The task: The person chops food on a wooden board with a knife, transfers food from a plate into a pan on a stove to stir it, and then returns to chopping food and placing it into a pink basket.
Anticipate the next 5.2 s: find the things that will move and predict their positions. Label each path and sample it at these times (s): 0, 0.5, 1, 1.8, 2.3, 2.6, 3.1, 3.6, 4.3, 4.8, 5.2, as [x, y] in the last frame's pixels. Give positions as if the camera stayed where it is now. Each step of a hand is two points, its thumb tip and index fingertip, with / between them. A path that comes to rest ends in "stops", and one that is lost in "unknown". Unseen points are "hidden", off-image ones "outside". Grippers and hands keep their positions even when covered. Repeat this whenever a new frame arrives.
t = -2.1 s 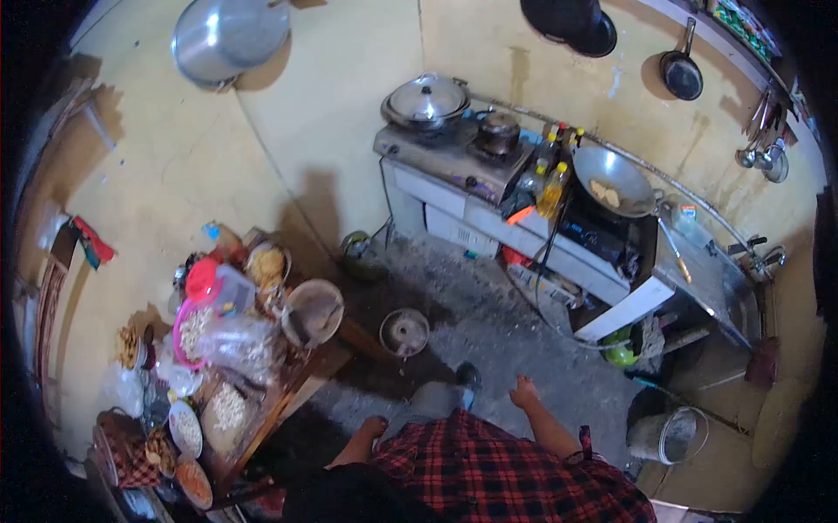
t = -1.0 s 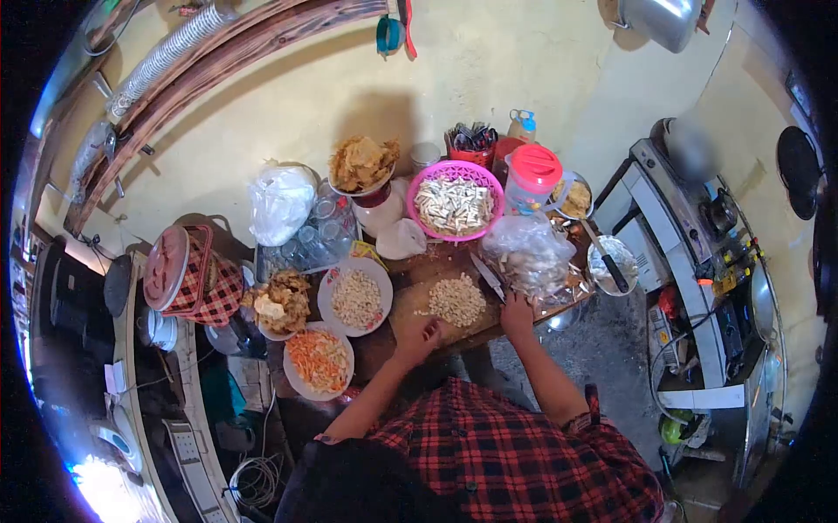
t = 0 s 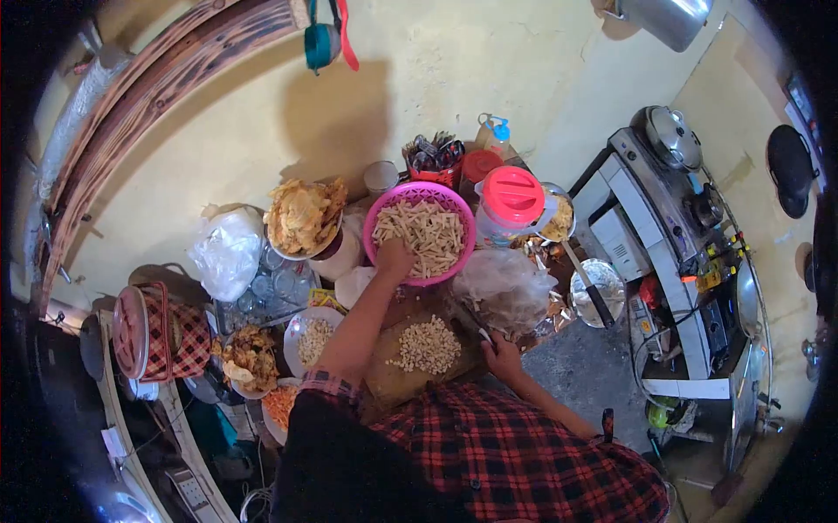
kitchen knife: [477, 324] [416, 371] [412, 381] [406, 386] [403, 388] [406, 392] [402, 393] [400, 394] [396, 392] [400, 388] [431, 354]
pale food strip: hidden [379, 377] [389, 391] [391, 391] [388, 394] [387, 395] [386, 397] [384, 399] [384, 398] hidden hidden
left hand: [409, 258]/[404, 256] [374, 386]/[369, 382] [388, 398]/[383, 396] [389, 399]/[385, 395] [388, 399]/[384, 397] [387, 400]/[384, 397] [386, 399]/[383, 397] [386, 400]/[381, 398] [384, 401]/[380, 400] [384, 399]/[380, 397] [407, 373]/[404, 370]
right hand: [484, 342]/[490, 337] [435, 386]/[440, 379] [429, 403]/[438, 397] [417, 406]/[426, 398] [414, 409]/[423, 404] [419, 412]/[427, 407] [414, 413]/[422, 408] [411, 412]/[419, 405] [407, 410]/[415, 403] [413, 408]/[421, 401] [446, 381]/[454, 378]

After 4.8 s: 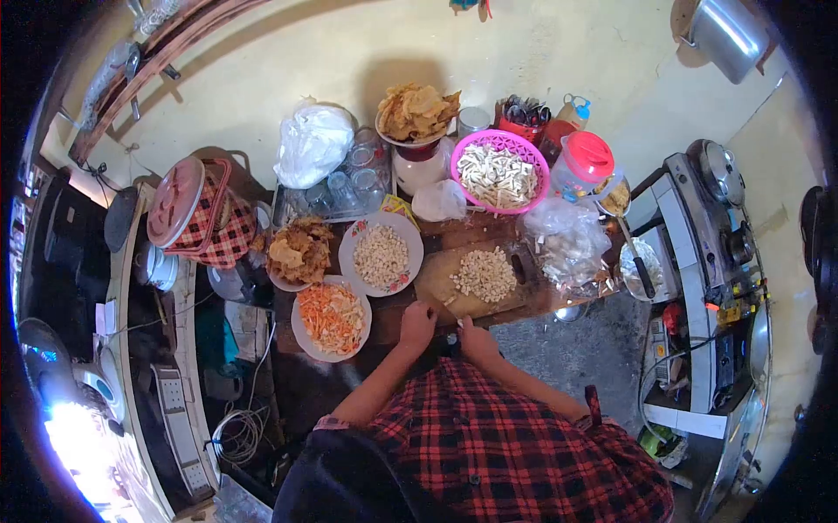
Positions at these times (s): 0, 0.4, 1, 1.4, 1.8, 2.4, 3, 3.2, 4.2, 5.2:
kitchen knife: [449, 310] [492, 277] [549, 265] [522, 264] [467, 300] [464, 306] [457, 304] [460, 310] [451, 308] [448, 312]
pale food strip: hidden hidden hidden [487, 199] [437, 288] [446, 299] [445, 300] [444, 302] [440, 303] [435, 306]
left hand: [434, 312]/[430, 311] [463, 292]/[460, 289] [504, 196]/[502, 191] [483, 197]/[479, 194] [430, 293]/[426, 289] [442, 307]/[438, 305] [441, 307]/[438, 306] [440, 308]/[438, 306] [437, 309]/[434, 308] [435, 312]/[432, 307]
right hand: [459, 329]/[468, 325] [502, 304]/[509, 305] [558, 288]/[560, 288] [534, 288]/[537, 291] [479, 316]/[484, 313] [476, 326]/[483, 320] [467, 322]/[475, 317] [470, 326]/[479, 321] [461, 325]/[470, 321] [456, 328]/[466, 322]

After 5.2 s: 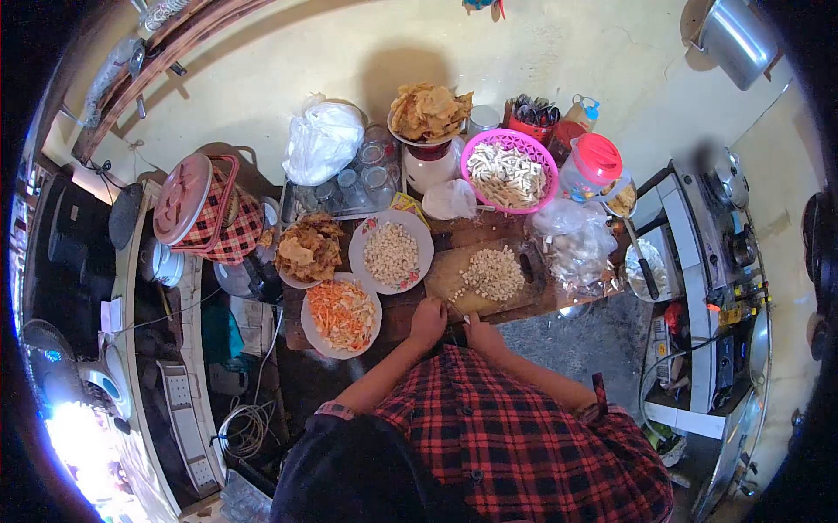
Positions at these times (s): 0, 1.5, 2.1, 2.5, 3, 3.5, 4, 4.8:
kitchen knife: [457, 310] [559, 274] [496, 277] [478, 294] [477, 302] [475, 303] [471, 304] [467, 305]
pale food strip: hidden hidden [466, 244] [454, 289] [459, 293] [460, 292] [459, 294] [456, 298]
left hand: [445, 310]/[441, 305] [498, 188]/[495, 190] [468, 248]/[462, 245] [453, 293]/[449, 291] [462, 295]/[457, 295] [462, 296]/[457, 295] [461, 297]/[455, 296] [455, 300]/[452, 299]
right hand: [465, 326]/[475, 320] [566, 296]/[567, 294] [512, 296]/[516, 296] [495, 311]/[501, 310] [491, 319]/[499, 315] [488, 319]/[496, 314] [482, 320]/[490, 315] [478, 320]/[486, 316]

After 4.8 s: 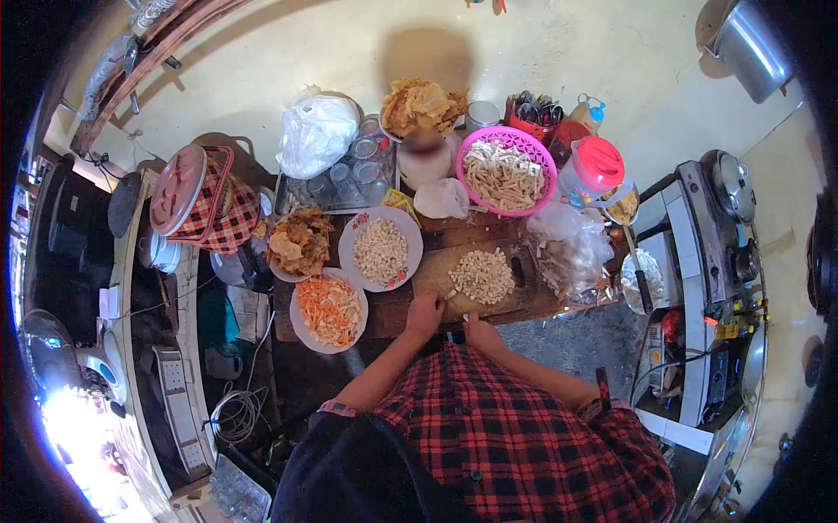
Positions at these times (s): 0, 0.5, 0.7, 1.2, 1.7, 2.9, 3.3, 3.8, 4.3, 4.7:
kitchen knife: [454, 307] [451, 306] [452, 307] [467, 301] [525, 279] [484, 282] [462, 300] [459, 302] stops
pale food strip: hidden hidden hidden hidden hidden [454, 263] [445, 290] stops
left hand: [441, 302]/[439, 300] [442, 301]/[438, 300] [441, 303]/[438, 301] [444, 303]/[440, 301] [478, 260]/[471, 260] [458, 268]/[454, 265] [446, 295]/[444, 290] [439, 301]/[441, 294] stops
right hand: [464, 323]/[473, 319] [460, 322]/[469, 318] [461, 323]/[470, 319] [474, 317]/[482, 315] [526, 300]/[531, 301] [497, 303]/[502, 302] [475, 317]/[481, 312] [471, 322]/[480, 317] [465, 319]/[473, 313] [462, 318]/[471, 314]

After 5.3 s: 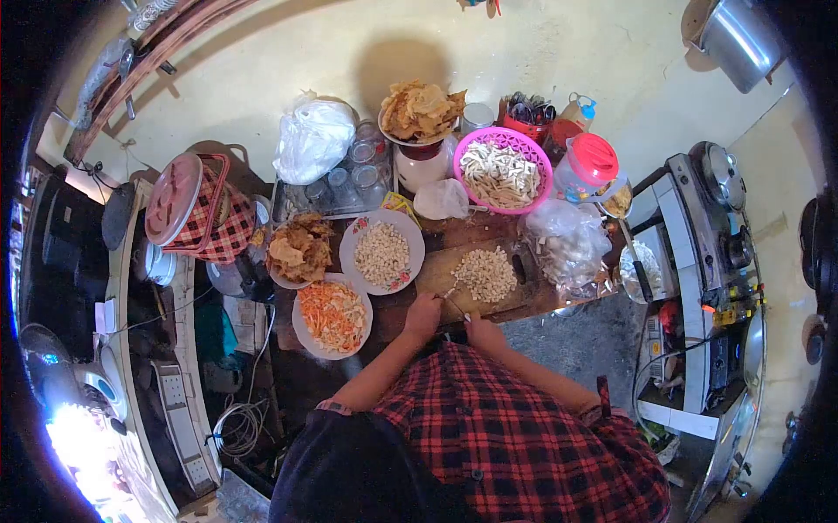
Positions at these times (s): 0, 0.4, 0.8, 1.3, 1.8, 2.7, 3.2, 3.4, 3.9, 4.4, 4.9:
kitchen knife: [456, 306] [452, 306] [450, 307] [448, 308] [489, 287] [562, 290] [564, 287] [551, 284] [537, 283] [567, 299] [485, 300]
left hand: [438, 305]/[440, 303] [438, 305]/[436, 304] [437, 305]/[434, 304] [436, 306]/[435, 305] [457, 295]/[456, 288] [482, 217]/[466, 209] [505, 218]/[491, 213] [499, 248]/[492, 241] [512, 201]/[512, 195] [506, 195]/[504, 190] [460, 256]/[459, 248]
right hand: [467, 323]/[475, 321] [464, 324]/[472, 320] [461, 324]/[470, 320] [456, 325]/[465, 321] [499, 314]/[503, 312] [564, 310]/[566, 310] [565, 308]/[567, 307] [555, 304]/[557, 302] [546, 308]/[548, 307] [569, 324]/[570, 328] [502, 315]/[505, 314]

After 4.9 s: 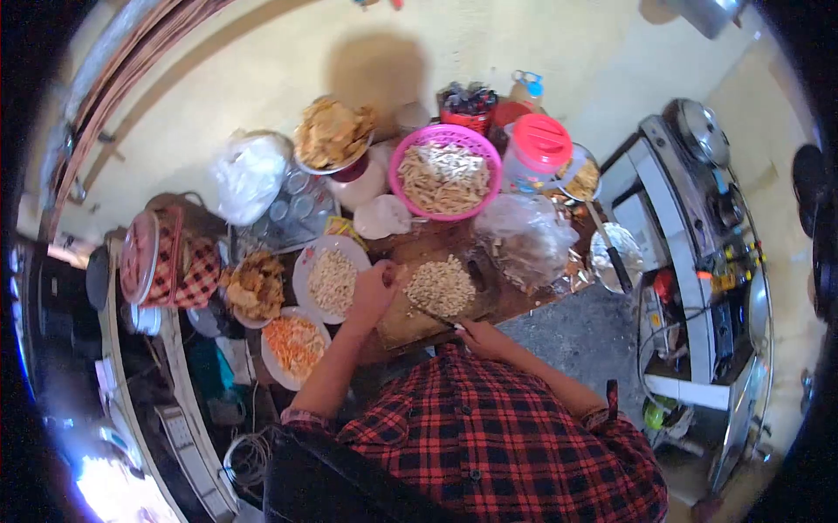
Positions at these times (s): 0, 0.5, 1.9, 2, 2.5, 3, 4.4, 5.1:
kitchen knife: [439, 318] [430, 316] [424, 326] [424, 324] [421, 326] [417, 326] [464, 285] [528, 289]
pale food strip: [398, 273] [411, 316] [407, 320] [405, 321] [402, 324] [400, 323] hidden hidden
left hand: [398, 279]/[396, 270] [410, 324]/[406, 323] [407, 324]/[405, 322] [408, 325]/[405, 323] [402, 329]/[399, 325] [403, 331]/[399, 329] [412, 300]/[409, 296] [454, 188]/[447, 185]
right hand: [458, 332]/[463, 329] [447, 335]/[456, 329] [439, 341]/[447, 333] [439, 340]/[446, 332] [437, 342]/[446, 334] [433, 341]/[444, 336] [481, 310]/[486, 307] [532, 312]/[535, 311]

